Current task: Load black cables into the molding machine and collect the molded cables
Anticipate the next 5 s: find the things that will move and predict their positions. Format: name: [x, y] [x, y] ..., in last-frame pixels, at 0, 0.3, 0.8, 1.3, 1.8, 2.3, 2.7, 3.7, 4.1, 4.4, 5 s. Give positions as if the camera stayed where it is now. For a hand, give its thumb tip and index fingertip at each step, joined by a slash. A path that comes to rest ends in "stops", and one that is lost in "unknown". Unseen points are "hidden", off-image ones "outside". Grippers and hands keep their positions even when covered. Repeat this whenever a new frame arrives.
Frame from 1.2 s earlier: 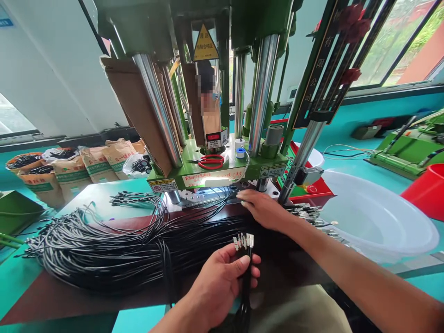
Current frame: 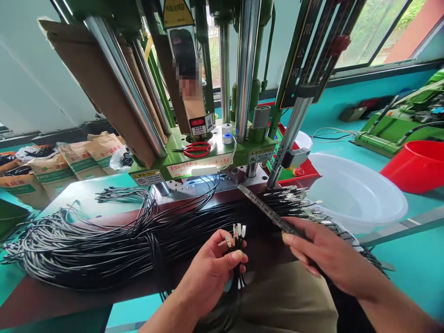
bunch of black cables with metal plugs: [237, 256] [240, 255] [244, 260] [252, 278] [243, 268] stops
metal fixture bar: [274, 217] [269, 220] [259, 218] [241, 220] hidden hidden hidden hidden hidden hidden hidden
left hand: [243, 255]/[231, 247] [251, 261]/[236, 254] [265, 257]/[230, 220] [273, 273]/[263, 267] [260, 252]/[255, 253] [264, 248]/[257, 254] [263, 247]/[259, 252] [259, 245]/[254, 249] [259, 243]/[253, 246] [258, 239]/[253, 244] [255, 239]/[248, 245]
right hand: [283, 233]/[271, 221] [277, 241]/[267, 226] [271, 231]/[257, 222] [250, 235]/[242, 224] [263, 229]/[248, 221] [260, 231]/[247, 222] [259, 233]/[246, 222] [262, 233]/[247, 227] [261, 234]/[246, 226] [263, 234]/[248, 226] [267, 235]/[252, 228]

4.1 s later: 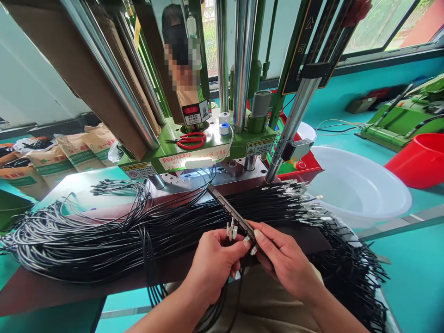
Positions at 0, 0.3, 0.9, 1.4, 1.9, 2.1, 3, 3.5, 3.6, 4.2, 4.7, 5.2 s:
left hand: [253, 241]/[247, 243] [251, 237]/[246, 241] [248, 237]/[241, 242] [250, 236]/[247, 242] [246, 232]/[241, 236] [231, 225]/[229, 225] [236, 225]/[232, 238] [227, 226]/[223, 224] [230, 224]/[223, 227] [233, 221]/[228, 229] [232, 221]/[228, 225] [219, 220]/[218, 228]
right hand: [255, 231]/[240, 222] [257, 232]/[242, 222] [261, 233]/[246, 224] [258, 234]/[243, 224] [261, 235]/[247, 224] [266, 232]/[254, 221] [259, 240]/[244, 226] [266, 236]/[252, 224] [264, 236]/[251, 225] stops

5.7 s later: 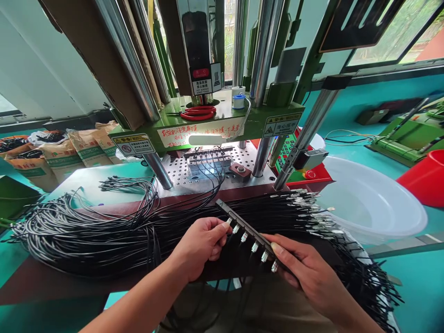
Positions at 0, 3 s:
bunch of black cables with metal plugs: [240, 259] [249, 218]
left hand: [233, 224]/[230, 234] [223, 185]/[225, 184]
right hand: [273, 246]/[256, 234] [405, 232]/[400, 230]

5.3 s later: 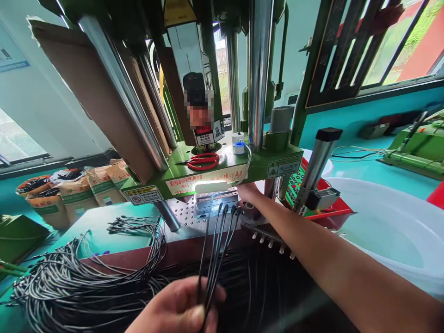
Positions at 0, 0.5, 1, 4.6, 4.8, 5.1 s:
bunch of black cables with metal plugs: [267, 264] [267, 264] [269, 269] [220, 232] [220, 231] [229, 229]
left hand: [205, 316]/[213, 297] [95, 212]/[97, 214] [143, 217]/[141, 219] [206, 209]/[210, 198] [205, 207]/[209, 199] [223, 203]/[226, 198]
right hand: [228, 186]/[228, 182] [231, 218]/[231, 223] [254, 222]/[252, 223] unknown

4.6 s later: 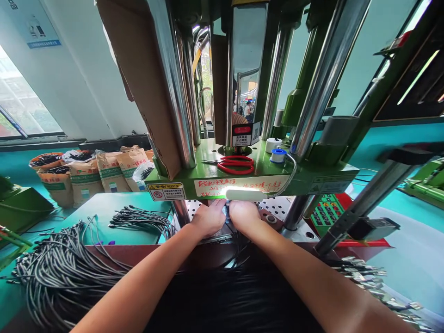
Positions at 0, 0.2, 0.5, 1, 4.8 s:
bunch of black cables with metal plugs: [234, 240] [235, 239] [245, 239] [244, 238] [217, 241]
left hand: [223, 213]/[228, 202] [222, 211]/[226, 202] [243, 210]/[246, 204] [242, 209]/[243, 205] [246, 278]/[235, 253]

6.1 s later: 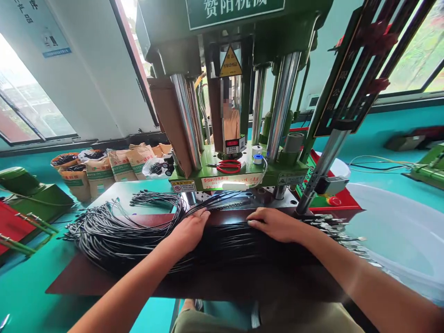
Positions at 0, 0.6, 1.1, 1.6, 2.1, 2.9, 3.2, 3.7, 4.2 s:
left hand: [198, 226]/[212, 213] [207, 226]/[211, 227] [205, 220]/[208, 223] [210, 223]/[211, 219] [209, 223]/[211, 219] [208, 224]/[213, 219] [203, 219]/[208, 214] [205, 220]/[208, 216] [283, 330]/[268, 308]
right hand: [250, 223]/[246, 223] [228, 222]/[227, 227] [224, 224]/[222, 223] [221, 219]/[223, 221] [221, 219]/[222, 222] [219, 221]/[220, 221] [250, 218]/[247, 214] [324, 211]/[306, 210] [296, 236]/[291, 246]

